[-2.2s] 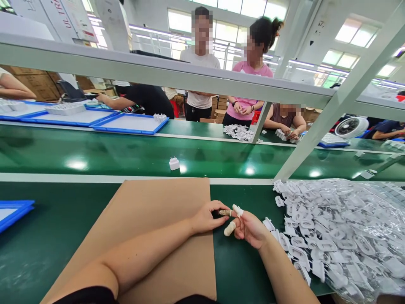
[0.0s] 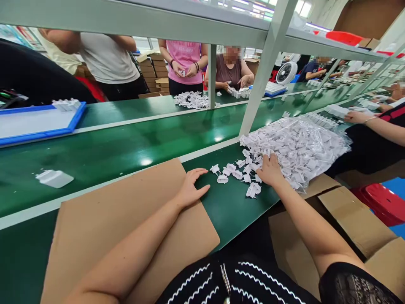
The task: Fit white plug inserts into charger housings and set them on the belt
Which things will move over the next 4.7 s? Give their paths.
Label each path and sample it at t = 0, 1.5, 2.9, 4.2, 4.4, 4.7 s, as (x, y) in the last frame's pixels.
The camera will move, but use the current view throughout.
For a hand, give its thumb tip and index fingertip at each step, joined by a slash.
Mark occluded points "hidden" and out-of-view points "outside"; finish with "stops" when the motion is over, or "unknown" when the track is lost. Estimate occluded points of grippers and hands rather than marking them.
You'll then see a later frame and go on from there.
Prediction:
white plug insert: (223, 179) (201, 174) stops
left hand: (208, 186)/(208, 174) (202, 176)/(199, 165) (201, 176)/(200, 180) stops
right hand: (260, 169)/(265, 157) (198, 172)/(199, 169) stops

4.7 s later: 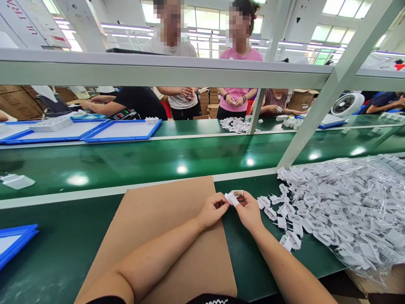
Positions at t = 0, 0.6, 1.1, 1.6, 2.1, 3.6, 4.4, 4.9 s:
white plug insert: (230, 198) (229, 199) (229, 198) (233, 198) (226, 210) (232, 199) (216, 206) (215, 207)
white charger housing: (323, 155) (323, 155) (323, 155) (323, 155) (323, 155) (220, 211) (203, 210) (203, 210)
left hand: (230, 203)/(228, 207) (230, 204)/(228, 208) (230, 204)/(228, 208) (228, 202)/(228, 205) (217, 185)/(215, 191) (228, 210)/(228, 204) (229, 211)/(226, 208) (229, 211)/(226, 209)
right hand: (229, 197)/(230, 194) (229, 197)/(229, 195) (229, 198)/(230, 194) (234, 198)/(232, 191) (226, 211)/(224, 209) (232, 196)/(232, 189) (231, 203)/(224, 203) (233, 205)/(224, 205)

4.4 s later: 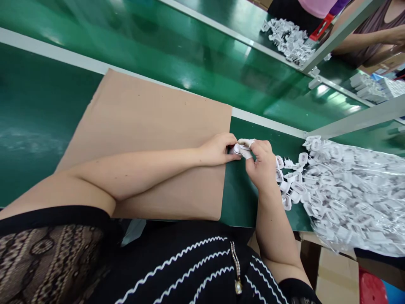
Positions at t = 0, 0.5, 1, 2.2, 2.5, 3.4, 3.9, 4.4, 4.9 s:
white plug insert: (240, 149) (237, 151) (277, 159) hidden hidden hidden hidden hidden hidden
white charger housing: (235, 150) (232, 151) (278, 163) hidden hidden hidden hidden hidden hidden
white plug insert: hidden hidden hidden (249, 153) (250, 148) (253, 144) (251, 145) stops
left hand: (241, 157)/(238, 153) (242, 157)/(238, 154) (245, 152)/(246, 144) (252, 166)/(252, 145) (252, 159)/(254, 141) (250, 144)/(245, 146) (251, 142)/(242, 144) (249, 145)/(243, 147) (245, 147)/(242, 149)
right hand: (248, 151)/(240, 147) (249, 154)/(239, 149) (253, 148)/(257, 133) (251, 152)/(249, 147) (256, 147)/(260, 133) (256, 147)/(260, 136) (260, 147)/(254, 138) (259, 145)/(258, 136) (253, 146)/(255, 135)

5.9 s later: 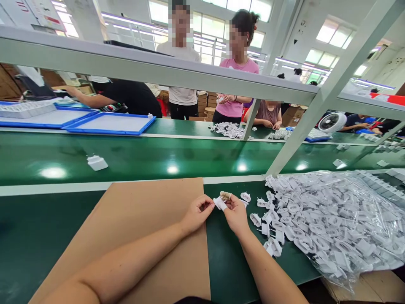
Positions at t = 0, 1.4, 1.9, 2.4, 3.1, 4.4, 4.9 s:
right hand: (216, 202)/(219, 193) (250, 275)/(247, 272) unknown

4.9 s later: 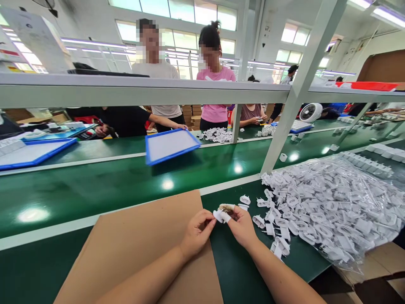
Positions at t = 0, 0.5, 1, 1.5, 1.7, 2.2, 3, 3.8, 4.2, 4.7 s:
white plug insert: (220, 215) (219, 218) (220, 217) (219, 218) (220, 218) (229, 209) (223, 227) (219, 233) (228, 221) (223, 216)
white charger housing: (283, 157) (283, 157) (283, 157) (283, 157) (283, 157) (283, 157) (283, 157) (283, 157) (250, 176) (212, 235)
left hand: (214, 219)/(217, 223) (215, 220)/(218, 222) (215, 220)/(218, 223) (215, 220)/(217, 224) (214, 221)/(216, 225) (212, 215)/(213, 218) (206, 205)/(204, 204) (244, 173)/(233, 166) (232, 177)/(230, 173) (221, 230)/(221, 217)
right hand: (218, 214)/(218, 208) (216, 216)/(217, 208) (216, 216)/(217, 209) (217, 215)/(217, 210) (218, 216)/(217, 211) (227, 207)/(227, 200) (222, 225)/(213, 218) (218, 238)/(211, 232) (226, 222)/(217, 211) (222, 210)/(222, 202)

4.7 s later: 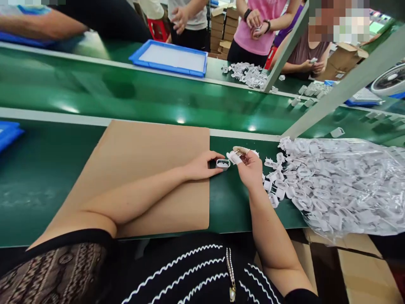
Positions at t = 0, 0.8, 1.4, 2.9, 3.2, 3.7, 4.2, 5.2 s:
white plug insert: (232, 157) (209, 160) (224, 153) (175, 91) stops
white charger housing: (223, 163) (189, 157) (219, 156) (177, 99) stops
left hand: (223, 171)/(226, 162) (225, 169)/(221, 166) (226, 162)/(227, 156) (221, 151)/(223, 154) (223, 157)/(223, 157) (223, 158)/(221, 160) (225, 163)/(223, 164) (224, 165)/(220, 166)
right hand: (231, 155)/(233, 148) (229, 164)/(221, 161) (236, 154)/(243, 141) (230, 154)/(228, 153) (233, 151)/(231, 152) (231, 154)/(230, 149) (224, 158)/(228, 152) (223, 160)/(226, 154)

